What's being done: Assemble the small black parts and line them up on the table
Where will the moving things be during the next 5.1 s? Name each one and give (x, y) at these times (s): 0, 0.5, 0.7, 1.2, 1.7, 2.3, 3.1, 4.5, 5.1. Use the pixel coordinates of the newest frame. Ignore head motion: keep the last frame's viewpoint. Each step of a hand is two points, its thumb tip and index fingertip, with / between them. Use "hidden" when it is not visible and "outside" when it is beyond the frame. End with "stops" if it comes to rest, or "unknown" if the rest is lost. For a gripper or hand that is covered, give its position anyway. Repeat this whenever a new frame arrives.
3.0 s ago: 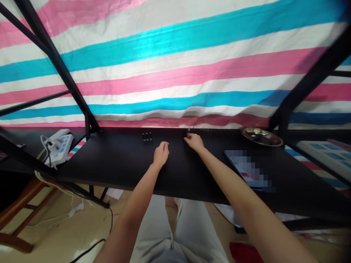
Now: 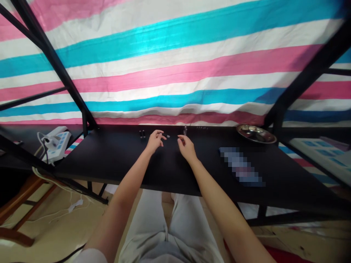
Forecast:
small black pen-like part: (162, 134) (167, 142) (167, 142) (168, 141) (165, 139) (165, 141) (173, 139) (181, 134) (181, 134)
translucent grey cap: (168, 137) (172, 143) (172, 143) (172, 142) (170, 140) (170, 144) (186, 135) stops
left hand: (161, 133)/(163, 133) (169, 142)/(168, 140) (168, 143)/(168, 141) (166, 141)/(166, 142) (163, 137)/(163, 141) (169, 142)/(167, 142) (179, 140)/(176, 141) (145, 130)/(145, 124) (146, 130)/(146, 131)
right hand: (179, 139)/(177, 137) (175, 140)/(175, 148) (175, 141)/(174, 146) (175, 141)/(173, 145) (173, 142)/(171, 139) (170, 146)/(169, 145) (185, 136)/(185, 137) (189, 138)/(187, 136) (190, 138)/(187, 136)

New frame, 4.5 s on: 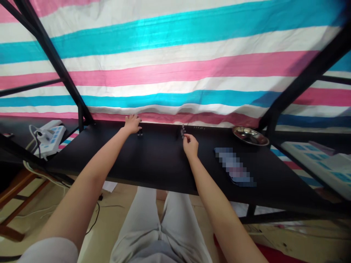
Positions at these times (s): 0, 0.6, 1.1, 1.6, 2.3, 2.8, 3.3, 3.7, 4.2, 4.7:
small black pen-like part: (141, 131) (142, 129) (166, 140) (168, 144) (161, 141) (154, 139) (156, 139) (165, 140) (176, 137) (178, 136)
translucent grey cap: (141, 134) (142, 134) (170, 141) (171, 145) (167, 145) (182, 141) (184, 139) stops
left hand: (141, 127)/(142, 122) (142, 128)/(143, 129) (167, 137)/(167, 140) (170, 144)/(168, 143) (164, 140)/(161, 140) (157, 139)/(156, 136) (160, 139)/(158, 137) (169, 140)/(168, 138) (178, 139)/(178, 139) (178, 137)/(176, 138)
right hand: (185, 137)/(183, 135) (186, 138)/(183, 135) (173, 140)/(169, 142) (173, 141)/(170, 141) (168, 147)/(166, 147) (181, 142)/(181, 142) (183, 141)/(183, 142) stops

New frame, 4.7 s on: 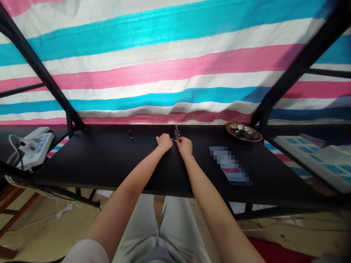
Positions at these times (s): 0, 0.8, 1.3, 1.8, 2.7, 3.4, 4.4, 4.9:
small black pen-like part: (131, 134) (131, 134) (134, 134) (138, 134) (156, 148) (156, 146) (154, 147) (152, 146)
translucent grey cap: (132, 137) (132, 137) hidden hidden hidden (161, 146) (160, 146) (158, 145)
left hand: (171, 139)/(169, 140) (170, 142)/(167, 139) (140, 127)/(137, 122) (137, 135)/(137, 136) (154, 148)/(154, 149) (154, 149)/(153, 145) (150, 144)/(152, 151) (148, 142)/(149, 151)
right hand: (176, 140)/(177, 140) (176, 141)/(177, 140) (179, 140)/(180, 139) (180, 141)/(179, 140) (157, 149)/(158, 152) (161, 146)/(160, 150) (160, 147)/(159, 151) (159, 148)/(156, 149)

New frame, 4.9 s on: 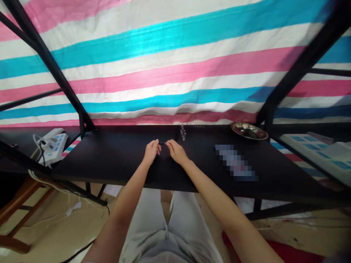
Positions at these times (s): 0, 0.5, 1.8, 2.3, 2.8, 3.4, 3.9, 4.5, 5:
small black pen-like part: (161, 143) (161, 142) (160, 144) (174, 143) (176, 140) (177, 140) (177, 140) (171, 140) (168, 138)
translucent grey cap: (166, 143) (166, 142) (186, 140) (185, 140) (185, 141) (185, 142) (186, 141) (185, 141) (175, 140)
left hand: (158, 139)/(159, 147) (158, 139)/(159, 145) (163, 145)/(161, 145) (176, 145)/(176, 144) (178, 142)/(176, 142) (169, 144)/(169, 141) (175, 144)/(178, 136) (171, 141)/(171, 140) (167, 140)/(167, 138)
right hand: (168, 144)/(165, 145) (168, 145)/(165, 140) (184, 140)/(184, 141) (184, 141)/(184, 142) (184, 144)/(185, 142) (185, 144)/(187, 142) (185, 144)/(187, 142) (185, 143)/(186, 142) (176, 144)/(177, 145)

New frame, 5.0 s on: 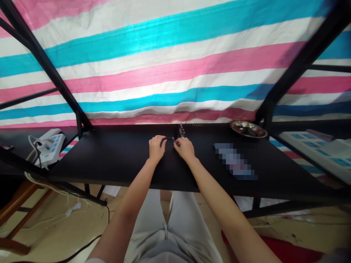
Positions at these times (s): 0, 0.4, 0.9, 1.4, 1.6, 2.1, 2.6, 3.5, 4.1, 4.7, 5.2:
small black pen-like part: (176, 133) (176, 133) (176, 133) (176, 133) (176, 133) (176, 133) (176, 133) (176, 133) (176, 133) (170, 136) (155, 137)
small black pen-like part: (167, 138) (167, 138) (170, 141) (168, 142) (168, 142) (169, 142) (167, 141) (134, 135) stops
translucent grey cap: (174, 140) (173, 140) (174, 143) (173, 143) (173, 143) (172, 143) (171, 143) (148, 140) (135, 138) stops
left hand: (165, 140)/(166, 138) (165, 140)/(166, 136) (169, 145)/(173, 137) (170, 143)/(170, 141) (170, 143)/(170, 141) (170, 144)/(170, 143) (169, 143)/(168, 143) (136, 138)/(135, 139) (164, 141)/(167, 133) (170, 138)/(170, 138) (155, 138)/(155, 137)
right hand: (175, 143)/(176, 144) (174, 144)/(175, 146) (175, 145)/(176, 146) (174, 144)/(174, 145) (174, 144)/(173, 145) (173, 145)/(173, 145) (170, 145)/(169, 145) (174, 142)/(171, 141) (182, 142)/(182, 141) (182, 143)/(181, 140) (179, 143)/(179, 140)

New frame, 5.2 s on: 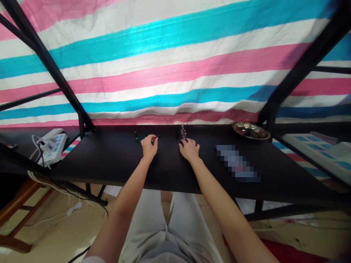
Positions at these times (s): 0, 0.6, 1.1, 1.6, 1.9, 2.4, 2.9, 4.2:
small black pen-like part: (156, 137) (157, 138) (161, 140) (163, 140) (166, 144) (164, 141) (141, 134) (139, 135)
translucent grey cap: (184, 137) (177, 136) (178, 135) (171, 140) (169, 144) (167, 143) (142, 138) (140, 138)
left hand: (157, 139)/(156, 138) (156, 139)/(156, 139) (159, 141)/(158, 140) (161, 141)/(160, 140) (164, 144)/(163, 142) (162, 139)/(163, 139) (141, 133)/(141, 132) (139, 133)/(139, 133)
right hand: (181, 144)/(180, 141) (179, 141)/(177, 138) (183, 136)/(183, 135) (175, 139)/(175, 139) (170, 143)/(170, 144) (172, 146)/(168, 141) (172, 146)/(169, 143) (173, 146)/(169, 144)

